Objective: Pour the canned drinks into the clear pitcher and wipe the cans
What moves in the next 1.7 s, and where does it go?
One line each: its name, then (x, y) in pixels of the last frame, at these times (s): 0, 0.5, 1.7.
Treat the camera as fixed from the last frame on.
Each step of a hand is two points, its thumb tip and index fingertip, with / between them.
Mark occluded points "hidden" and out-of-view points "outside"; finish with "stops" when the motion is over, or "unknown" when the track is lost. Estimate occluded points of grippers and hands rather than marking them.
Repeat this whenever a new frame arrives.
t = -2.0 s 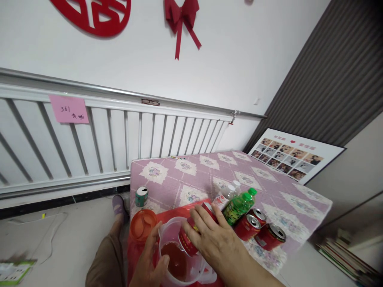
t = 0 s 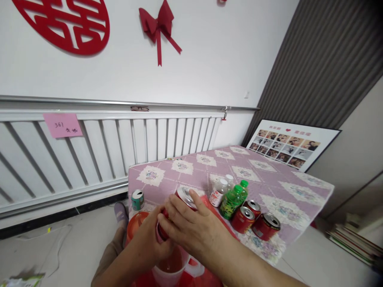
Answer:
red drink can with yellow lettering: (176, 214) (175, 214) (193, 223)
left hand: (175, 233)/(179, 210) (175, 236)/(174, 208) (182, 238)/(177, 190)
right hand: (172, 228)/(160, 216) (198, 228)/(188, 198) (201, 240)/(200, 207)

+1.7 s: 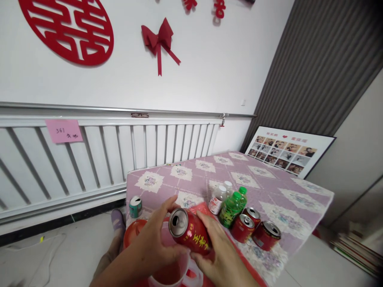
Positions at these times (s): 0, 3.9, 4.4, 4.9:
red drink can with yellow lettering: (191, 231) (150, 203) stops
red drink can with black rim: (266, 235) (276, 239) (257, 244) (175, 241)
right hand: (198, 249)/(197, 214) (267, 236)/(278, 231) (250, 250)/(258, 227) (171, 263)/(177, 215)

